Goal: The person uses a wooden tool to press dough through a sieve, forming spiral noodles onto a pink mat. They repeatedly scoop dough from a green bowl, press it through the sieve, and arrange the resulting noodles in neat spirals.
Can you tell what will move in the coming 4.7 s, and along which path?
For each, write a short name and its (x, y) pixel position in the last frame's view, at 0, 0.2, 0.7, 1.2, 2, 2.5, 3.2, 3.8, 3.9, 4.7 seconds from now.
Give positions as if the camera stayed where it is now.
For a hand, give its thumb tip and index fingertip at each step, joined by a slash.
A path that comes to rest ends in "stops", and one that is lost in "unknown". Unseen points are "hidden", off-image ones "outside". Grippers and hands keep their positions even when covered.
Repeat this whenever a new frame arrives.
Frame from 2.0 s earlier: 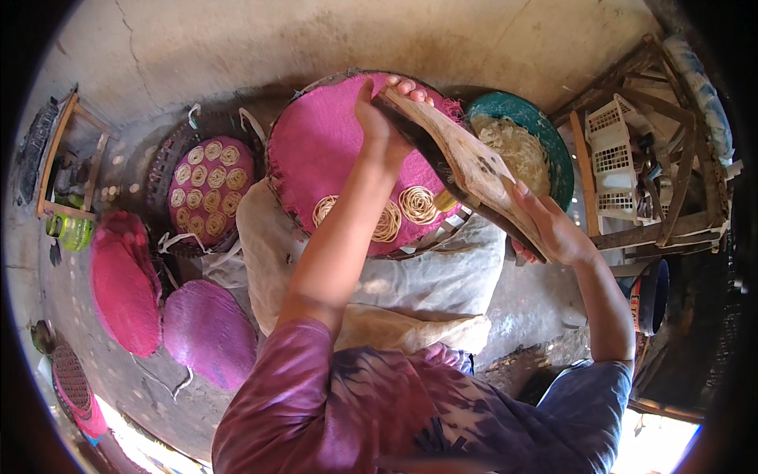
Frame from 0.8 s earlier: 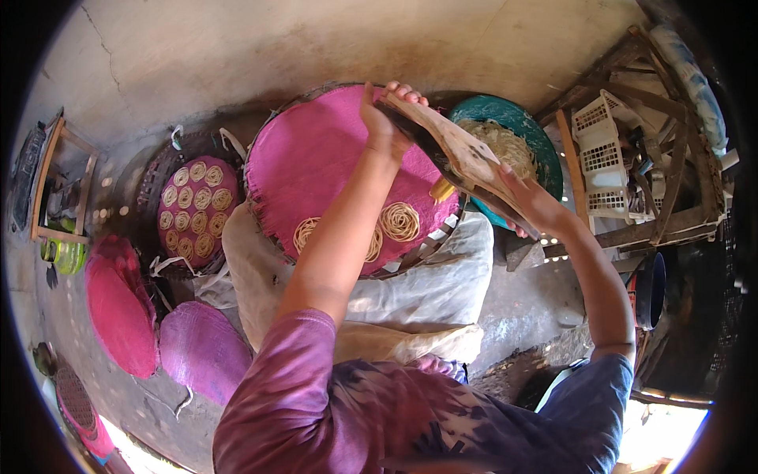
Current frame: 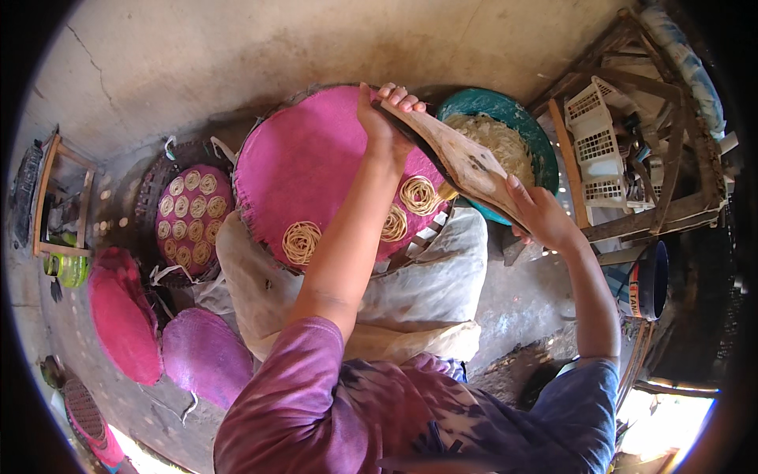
light wooden press plunger: (464, 161) (466, 164) (431, 141) (283, 163) (281, 163) (293, 153) (327, 136) (187, 316) (189, 321) (205, 326)
dark press base with brass nozzle: (448, 180) (443, 181) (413, 167) (276, 191) (277, 192) (279, 176) (303, 153) (217, 262) (218, 268) (230, 288)
left hand: (365, 80)/(378, 94) (352, 83)/(363, 97) (284, 62)/(291, 79) (166, 127)/(188, 128) (169, 139)/(186, 144) (250, 157)/(286, 167) (272, 213)/(270, 187) (205, 305)/(186, 274) (200, 314)/(182, 285) (224, 323)/(204, 295)
right hand: (516, 172)/(509, 219) (521, 158)/(469, 184) (433, 193)/(428, 162) (321, 149)/(334, 191) (316, 148)/(354, 188) (332, 145)/(348, 187) (366, 137)/(366, 165) (310, 187)/(306, 176) (313, 189)/(308, 178) (306, 186)/(289, 185)

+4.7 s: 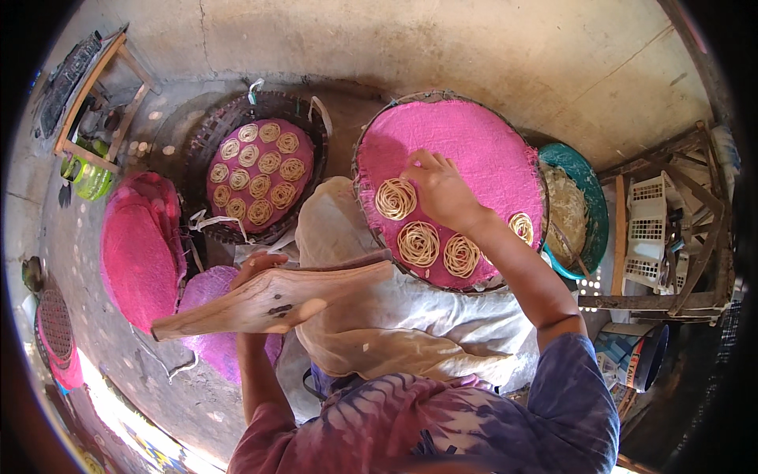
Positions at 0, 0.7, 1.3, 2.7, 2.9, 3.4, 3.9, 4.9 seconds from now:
light wooden press plunger: (275, 301) (374, 327) (533, 253) (364, 102) (385, 100) (439, 153) (352, 183) (297, 217)
dark press base with brass nozzle: (320, 267) (358, 350) (484, 313) (418, 130) (425, 134) (523, 202) (497, 201) (428, 141)
wooden dough spatula: (571, 251) (571, 251) (571, 251) (574, 240) (562, 236) (613, 262) (592, 263) (509, 237)
left hand: (303, 304)/(282, 265) (391, 343)/(397, 315) (479, 342)/(469, 329) (420, 123)/(433, 83) (424, 147)/(443, 91) (526, 192)/(532, 174) (492, 198)/(503, 177) (440, 145)/(437, 121)
right hand: (424, 186)/(408, 179) (436, 328)/(434, 299) (561, 331)/(577, 269) (571, 253)/(565, 239) (560, 249)/(553, 236) (621, 286)/(616, 270) (579, 270)/(575, 239) (508, 278)/(511, 240)

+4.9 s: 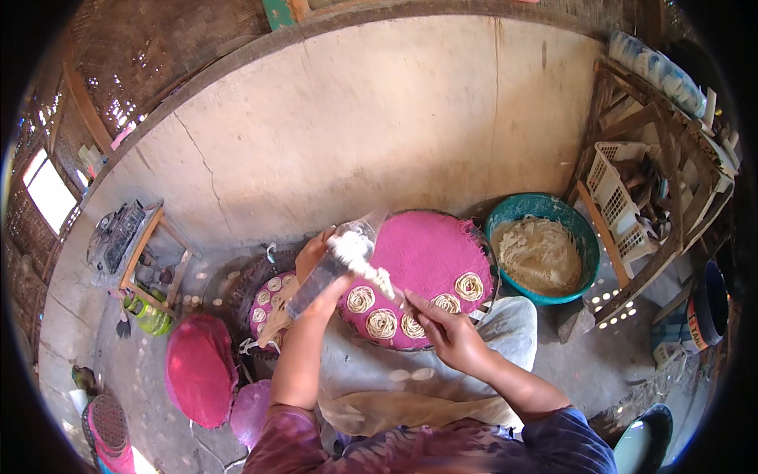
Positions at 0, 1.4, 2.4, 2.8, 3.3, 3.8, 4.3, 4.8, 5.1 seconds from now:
light wooden press plunger: (282, 310) (451, 299) (372, 210) (343, 224) (341, 227) (369, 233) (356, 229) (366, 209) (364, 206)
dark press base with brass nozzle: (343, 255) (385, 333) (358, 240) (343, 247) (340, 248) (371, 257) (360, 254) (367, 229) (365, 229)
wooden dough spatula: (391, 288) (551, 285) stops
left hand: (352, 254)/(343, 242) (430, 363)/(436, 335) (273, 188)/(297, 169) (266, 215)/(279, 209) (262, 212)/(275, 210) (281, 220)/(293, 224) (264, 226)/(271, 226) (294, 203)/(311, 195) (290, 204)/(306, 197)
right hand: (426, 319)/(413, 292) (452, 365)/(470, 281) (398, 199)/(400, 253) (360, 213)/(373, 244) (367, 214)/(381, 248) (387, 213)/(365, 249) (376, 236)/(369, 252) (381, 198)/(396, 229) (377, 193)/(395, 226)

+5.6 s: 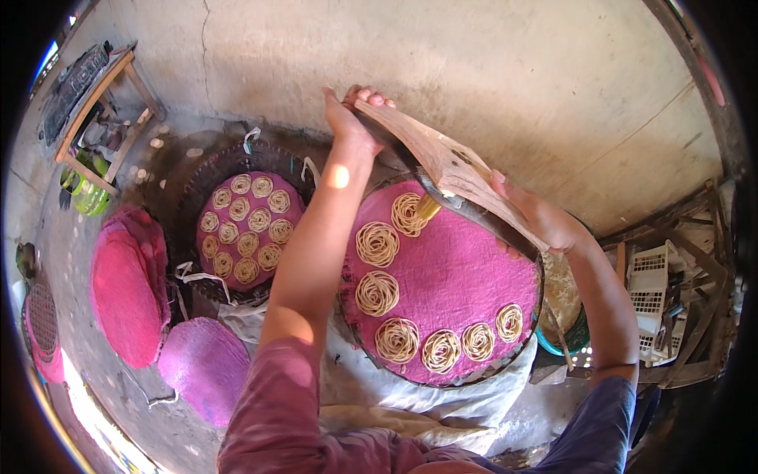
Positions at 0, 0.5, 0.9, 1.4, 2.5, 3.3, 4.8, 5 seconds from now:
light wooden press plunger: (452, 166) (448, 165) (438, 150) (473, 156) (485, 170) (494, 159) (507, 173) (501, 157)
dark press base with brass nozzle: (438, 194) (440, 196) (430, 185) (464, 182) (475, 194) (474, 179) (497, 195) (489, 181)
left hand: (319, 92)/(353, 94) (317, 106)/(338, 111) (283, 75)/(303, 83) (355, 94)/(389, 99) (370, 96)/(393, 107) (362, 54)/(404, 67) (401, 102)/(427, 111) (381, 98)/(410, 102)
right hand: (499, 172)/(491, 227) (478, 171)/(434, 191) (442, 201)/(433, 191) (511, 173)/(506, 216) (528, 173)/(482, 193) (544, 166)/(516, 208) (543, 178)/(500, 191) (514, 194)/(490, 203)

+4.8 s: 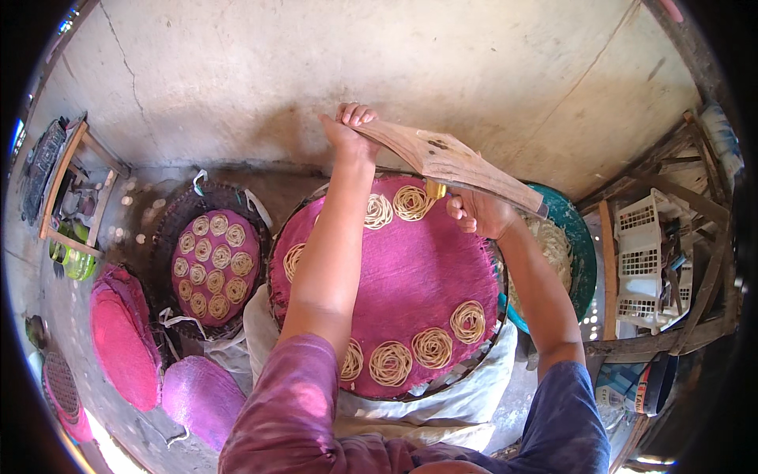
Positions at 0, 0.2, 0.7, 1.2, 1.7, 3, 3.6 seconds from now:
light wooden press plunger: (444, 158) (434, 143) (359, 155) (353, 428) outside (225, 235) (161, 230)
dark press base with brass nozzle: (438, 184) (426, 171) (369, 272) (294, 400) (390, 384) (355, 261) (206, 260)
wooden dough spatula: (545, 316) (545, 316) (545, 316) (545, 316) (545, 316) (561, 280) (540, 238)
left hand: (318, 114)/(340, 116) (296, 116)/(321, 113) (162, 61)/(193, 67) (377, 408)/(412, 406) (408, 436)/(415, 415) (351, 243)/(362, 217) (223, 268)/(194, 210)
right hand: (481, 154)/(435, 180) (452, 180)/(428, 195) (447, 163)/(432, 145) (424, 433)/(403, 382) outside (558, 288)/(558, 284) (538, 247)/(536, 237)

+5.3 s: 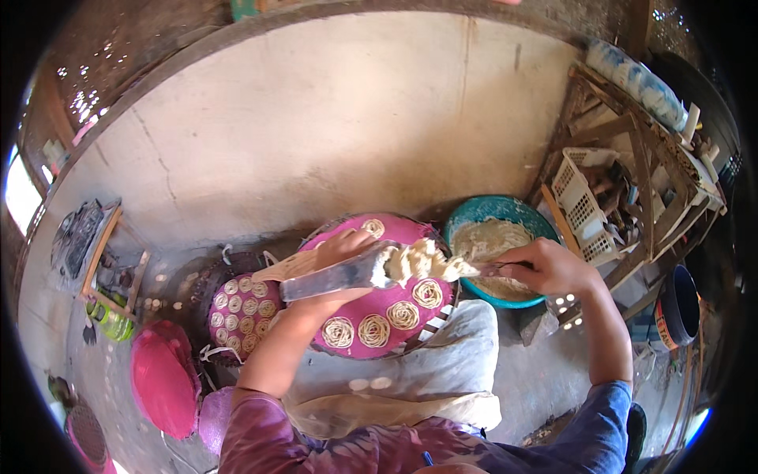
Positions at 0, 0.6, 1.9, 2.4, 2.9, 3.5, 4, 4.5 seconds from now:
light wooden press plunger: (290, 268) (218, 320) (239, 352) (235, 333) (224, 346) (207, 368) (391, 382) (448, 325)
dark press base with brass nozzle: (367, 268) (297, 262) (249, 281) (277, 273) (244, 280) (152, 334) (290, 306) (345, 366)
wooden dough spatula: (462, 268) (376, 241) (354, 272) (345, 276) (485, 253) (531, 293) stops
left hand: (379, 265)/(376, 255) (295, 261)/(292, 245) (277, 278)/(267, 261) (287, 263)/(285, 255) (258, 280)/(248, 259) (157, 328)/(155, 313) (294, 302)/(300, 316) (376, 369)/(372, 341)
right hand: (506, 269)/(494, 262) (441, 272)/(412, 243) (414, 289)/(393, 262) (378, 310)/(368, 282) (493, 276)/(491, 265) (544, 311)/(512, 304) (459, 334)/(405, 351) (428, 374)/(462, 289)

